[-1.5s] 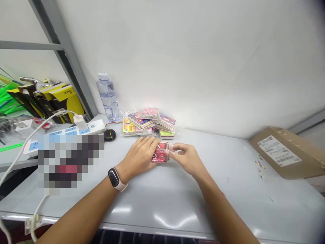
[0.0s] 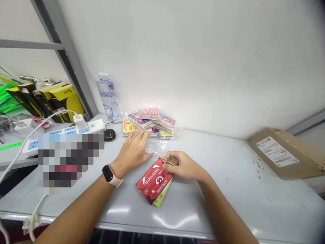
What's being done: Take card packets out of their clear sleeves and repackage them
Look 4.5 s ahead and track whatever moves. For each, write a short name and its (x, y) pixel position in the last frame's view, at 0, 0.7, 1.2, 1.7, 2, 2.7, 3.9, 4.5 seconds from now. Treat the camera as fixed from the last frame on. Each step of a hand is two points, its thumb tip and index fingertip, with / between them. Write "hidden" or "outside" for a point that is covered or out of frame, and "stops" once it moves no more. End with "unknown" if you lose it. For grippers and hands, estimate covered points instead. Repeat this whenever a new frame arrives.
clear plastic sleeve: (156, 144) (159, 145) (161, 132) (161, 136) (162, 137) (162, 139) (160, 141) (160, 148)
left hand: (150, 150)/(152, 134) (155, 149)/(159, 131) (160, 144)/(144, 116) (152, 140)/(152, 119) (154, 142)/(155, 121) (163, 149)/(161, 125) (154, 139)/(143, 115) (158, 156)/(158, 139)
right hand: (162, 169)/(167, 168) (169, 144)/(166, 144) (183, 139)/(183, 137) (177, 141)/(175, 141) (175, 143)/(171, 143) (167, 147)/(170, 145) (176, 138)/(183, 151) (171, 141)/(180, 156)

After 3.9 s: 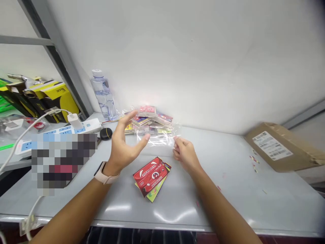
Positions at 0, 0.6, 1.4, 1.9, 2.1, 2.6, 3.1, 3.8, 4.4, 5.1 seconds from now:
clear plastic sleeve: (156, 138) (156, 146) (157, 148) (157, 147) (155, 142) (152, 140) stops
red card packet: (150, 176) (150, 176) (150, 176) (150, 176) (150, 176) (151, 177) (172, 128) (153, 142) (148, 140) (148, 140)
green card packet: (154, 192) (154, 192) (154, 192) (154, 192) (154, 192) (154, 192) (154, 192) (154, 192) (150, 179) (169, 133)
left hand: (150, 136)/(138, 112) (155, 153)/(155, 137) (160, 158)/(155, 143) (159, 157)/(154, 142) (154, 149)/(149, 137) (150, 147)/(148, 136) (152, 148)/(148, 134) (153, 148)/(150, 137) (149, 145)/(146, 137) (152, 148)/(148, 135)
right hand: (173, 135)/(180, 148) (167, 138)/(177, 152) (176, 110)/(172, 126) (183, 111)/(173, 129) (180, 120)/(182, 128) (158, 165)/(165, 166) (186, 129)/(187, 135) (165, 140)/(164, 142) (156, 171)/(163, 168) (181, 131)/(184, 136)

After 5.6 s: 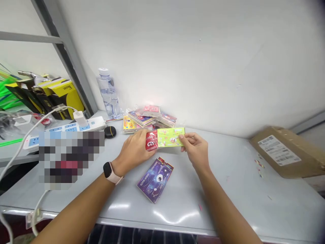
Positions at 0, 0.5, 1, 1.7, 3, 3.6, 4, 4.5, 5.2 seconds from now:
green card packet: (171, 137) (169, 139) (164, 141) (159, 145) (154, 141) (154, 141) (148, 143) (154, 142) (163, 141)
purple card packet: (155, 180) (155, 180) (155, 180) (155, 180) (154, 182) (178, 130) (162, 138) (158, 142) (154, 143)
left hand: (154, 146)/(151, 134) (154, 146)/(153, 133) (160, 150)/(155, 135) (160, 154)/(159, 137) (153, 149)/(156, 133) (156, 148)/(153, 131) (156, 148)/(154, 129) (156, 147)/(156, 131) (155, 151)/(157, 132)
right hand: (179, 134)/(183, 139) (177, 136)/(181, 140) (173, 138)/(175, 142) (164, 145)/(167, 146) (162, 174)/(170, 172) (189, 131)/(191, 134) (172, 139)/(175, 139) (170, 143)/(167, 143) (169, 144)/(168, 146)

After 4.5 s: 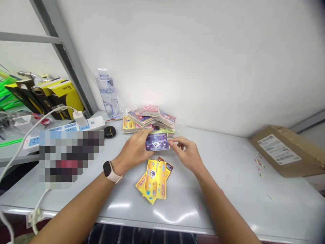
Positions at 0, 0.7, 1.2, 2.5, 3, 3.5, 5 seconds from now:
green card packet: (154, 142) (162, 141) (163, 140) (159, 135) hidden hidden hidden
yellow card packet: (156, 179) (156, 179) (156, 179) (170, 149) (169, 135) (155, 141) (151, 139)
yellow card packet: (143, 186) (143, 186) (143, 186) (143, 186) (143, 186) (143, 186) (173, 134)
right hand: (169, 142)/(166, 143) (168, 143)/(167, 146) (163, 147)/(164, 150) (181, 139)/(184, 142) (182, 132)/(186, 137) (166, 145)/(164, 148) (182, 132)/(187, 137)

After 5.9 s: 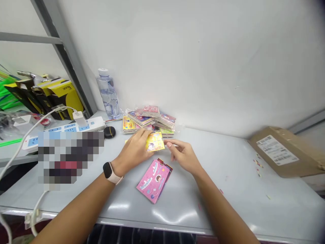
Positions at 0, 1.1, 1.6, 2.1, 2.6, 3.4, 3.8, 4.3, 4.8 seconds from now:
yellow card packet: (155, 142) (151, 141) (149, 139) (150, 144) (149, 143) (149, 143) (147, 141) hidden hidden
pink card packet: (153, 180) (153, 180) (153, 180) (153, 181) (161, 176) (169, 136) (167, 138) (160, 142) (167, 139)
left hand: (153, 149)/(155, 132) (157, 148)/(157, 129) (159, 139)/(155, 128) (157, 151)/(157, 134) stops
right hand: (167, 142)/(162, 144) (173, 140)/(167, 140) (164, 159)/(167, 164) (159, 176)/(167, 169) (169, 170)/(174, 165) (178, 135)/(183, 139) (175, 137)/(181, 141) (169, 140)/(175, 147) (177, 136)/(182, 142)

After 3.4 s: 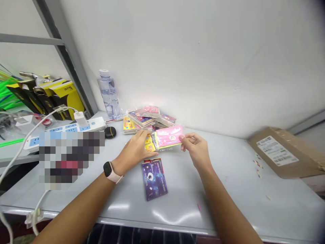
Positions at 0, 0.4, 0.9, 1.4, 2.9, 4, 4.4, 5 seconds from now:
pink card packet: (169, 136) (167, 138) (160, 142) (168, 140) (149, 140) (151, 143) (151, 143) (152, 146)
purple and red card packet stack: (154, 179) (154, 179) (154, 179) (154, 179) (159, 174) (177, 135) (174, 137) (173, 138)
left hand: (157, 153)/(153, 134) (156, 151)/(152, 130) (158, 155)/(157, 137) (157, 153)/(155, 136) (152, 145)/(148, 134) (156, 150)/(153, 134) (157, 149)/(154, 133) (159, 153)/(158, 134)
right hand: (178, 135)/(183, 139) (176, 137)/(181, 142) (169, 141)/(175, 147) (178, 136)/(182, 142) (160, 168)/(166, 159) (183, 132)/(188, 137) (180, 134)/(184, 138) (179, 134)/(184, 139)

